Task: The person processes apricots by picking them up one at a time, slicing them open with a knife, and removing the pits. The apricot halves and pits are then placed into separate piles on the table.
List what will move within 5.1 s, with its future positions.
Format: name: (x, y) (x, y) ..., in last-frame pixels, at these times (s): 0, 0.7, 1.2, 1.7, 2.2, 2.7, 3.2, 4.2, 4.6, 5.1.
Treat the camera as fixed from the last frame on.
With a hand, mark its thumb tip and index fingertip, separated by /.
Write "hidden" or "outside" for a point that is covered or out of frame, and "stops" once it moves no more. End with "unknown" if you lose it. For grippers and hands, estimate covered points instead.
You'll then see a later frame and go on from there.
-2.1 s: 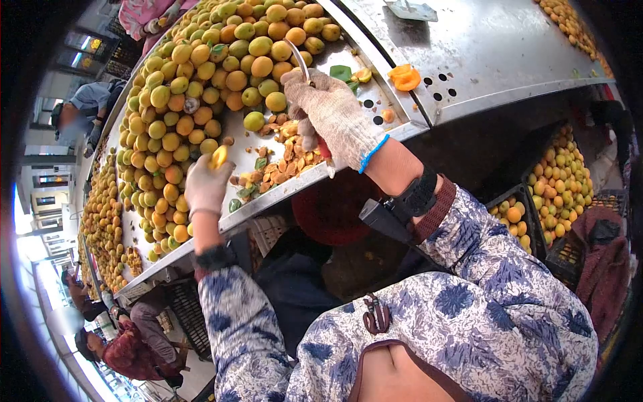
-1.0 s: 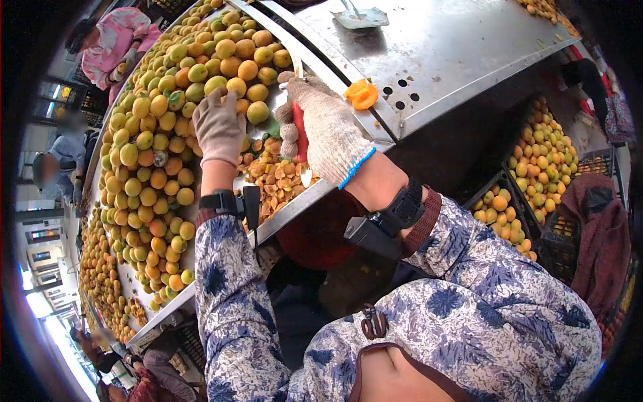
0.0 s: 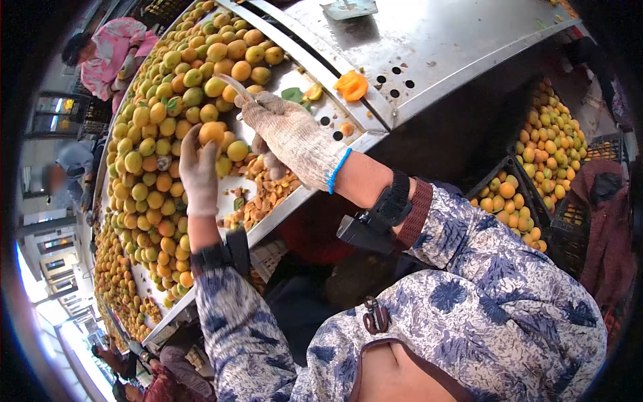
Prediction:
red-handled curved knife: (251, 103) (219, 183) (212, 213) (218, 215) (227, 224) (223, 225) (225, 231) (230, 230) (229, 229) (251, 229)
orange apricot: (211, 134) (210, 213) (218, 219) (221, 229) (222, 238) (209, 230) (211, 232) (211, 232) (217, 231) (231, 227)
left hand: (214, 142)/(203, 127) (192, 220)/(210, 195) (194, 224)/(213, 204) (198, 230)/(221, 212) (194, 233)/(218, 220) (189, 233)/(207, 217) (186, 239)/(208, 217) (189, 239)/(219, 219) (207, 229)/(221, 218) (234, 228)/(236, 219)
right hand: (246, 108)/(240, 113) (228, 203)/(222, 172) (224, 227)/(212, 196) (233, 230)/(219, 191) (237, 250)/(236, 230) (231, 236)/(226, 198) (229, 244)/(232, 216) (235, 242)/(229, 206) (241, 240)/(233, 208) (252, 234)/(246, 211)

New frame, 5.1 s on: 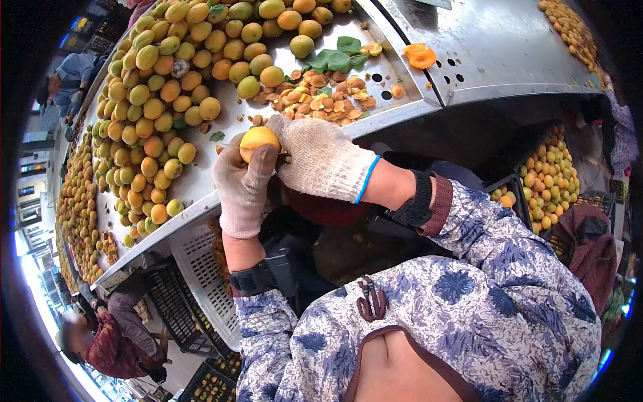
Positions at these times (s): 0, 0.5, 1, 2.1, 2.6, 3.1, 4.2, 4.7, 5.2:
red-handled curved knife: (279, 155) (269, 141) (265, 161) (292, 133) (328, 86) (328, 64) (325, 79) (321, 95) (253, 169)
orange apricot: (258, 144) (264, 142) (248, 147) (258, 160) (285, 167) (289, 162) (295, 162) (283, 160) (229, 154)
left hand: (269, 142)/(263, 139) (277, 150)/(263, 129) (213, 147)/(232, 125) (222, 146)/(241, 131) (256, 139)/(277, 129) (260, 132)/(275, 119) (255, 130)/(279, 127) (248, 126)/(266, 119) (208, 145)/(224, 133)
right hand: (280, 161)/(279, 134) (282, 156)/(280, 147) (276, 165)/(278, 146) (270, 96)/(269, 102) (332, 25)/(315, 50) (278, 97)/(273, 77) (328, 31)/(305, 48) (328, 44)/(315, 59) (256, 178)/(241, 152)

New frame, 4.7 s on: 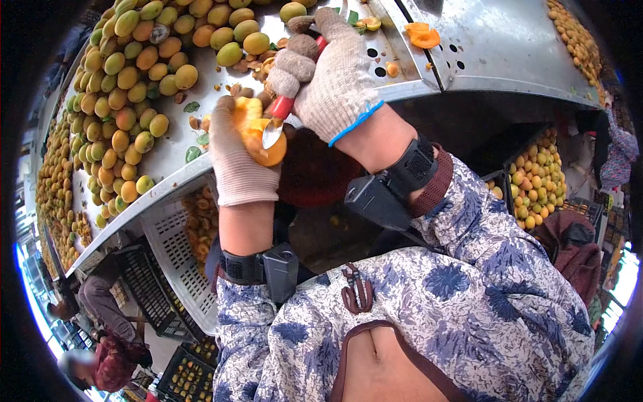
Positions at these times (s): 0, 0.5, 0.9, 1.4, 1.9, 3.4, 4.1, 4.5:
red-handled curved knife: (309, 60) (224, 142) (257, 105) outside outside (231, 98) (230, 96) (225, 111)
orange apricot: (259, 133) (201, 125) (170, 147) hidden hidden hidden hidden hidden
yellow-green apricot: (256, 43) (256, 43) (256, 43) (256, 43) (261, 42) (213, 119) (187, 100) (187, 103)
left hand: (223, 94)/(244, 86) (178, 115)/(196, 102) (130, 127)/(152, 115) (154, 145)/(140, 127) (254, 52)/(260, 22) (189, 108)/(208, 93) (169, 109)/(181, 79) (172, 115)/(191, 84)
right hand: (324, 5)/(307, 20) (226, 153)/(212, 122) (251, 107)/(254, 92) outside outside (241, 125)/(246, 100) (235, 115)/(255, 102) (227, 132)/(240, 113)

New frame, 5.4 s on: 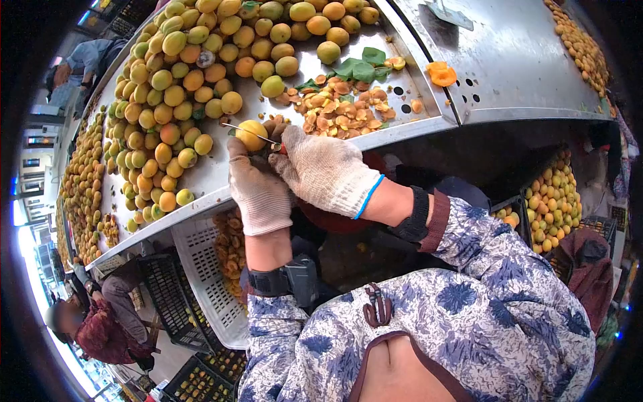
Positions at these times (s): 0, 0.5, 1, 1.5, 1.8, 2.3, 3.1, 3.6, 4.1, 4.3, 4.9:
red-handled curved knife: (273, 144) (276, 146) (295, 141) (300, 143) (319, 124) (285, 172) (288, 156) (365, 88) (384, 71) (375, 62) (348, 108)
yellow-green apricot: (251, 136) (255, 139) (291, 137) (296, 141) (292, 130) (269, 147) (278, 139) (300, 162) (337, 168) (336, 172) (327, 175)
left hand: (231, 140)/(265, 123) (231, 136)/(261, 129) (308, 142)/(292, 129) (302, 143)/(287, 124) (269, 138)/(276, 115) (251, 138)/(267, 119) (248, 133)/(278, 129) (262, 129)/(304, 140) (305, 130)/(335, 152) (312, 137)/(329, 153) (297, 128)/(330, 149)
right hand: (275, 159)/(292, 144) (287, 159)/(299, 146) (305, 152)/(308, 134) (302, 156)/(301, 145) (312, 157)/(309, 153) (292, 170)/(284, 141) (283, 151)/(288, 138) (357, 38)/(334, 47) (347, 52)/(333, 67) (328, 73)/(314, 76) (357, 42)/(354, 62)

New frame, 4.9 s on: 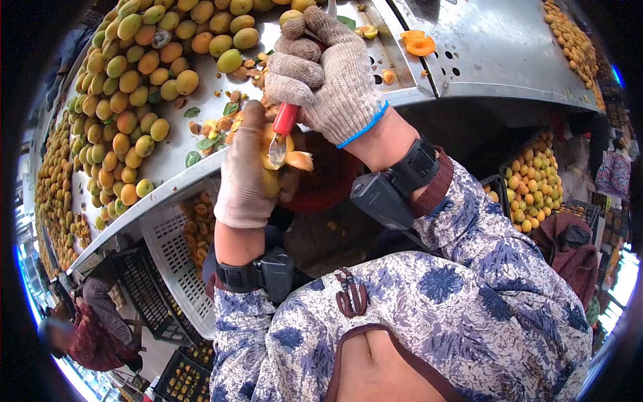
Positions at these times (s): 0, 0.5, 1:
red-handled curved knife: (303, 75) (332, 51) (334, 45)
yellow-green apricot: (276, 156) (186, 156) hidden
left hand: (246, 102)/(285, 124) (167, 131)/(170, 108) (142, 212)/(138, 208)
right hand: (317, 0)/(309, 21) outside/(336, 11) (338, 3)/(330, 14)

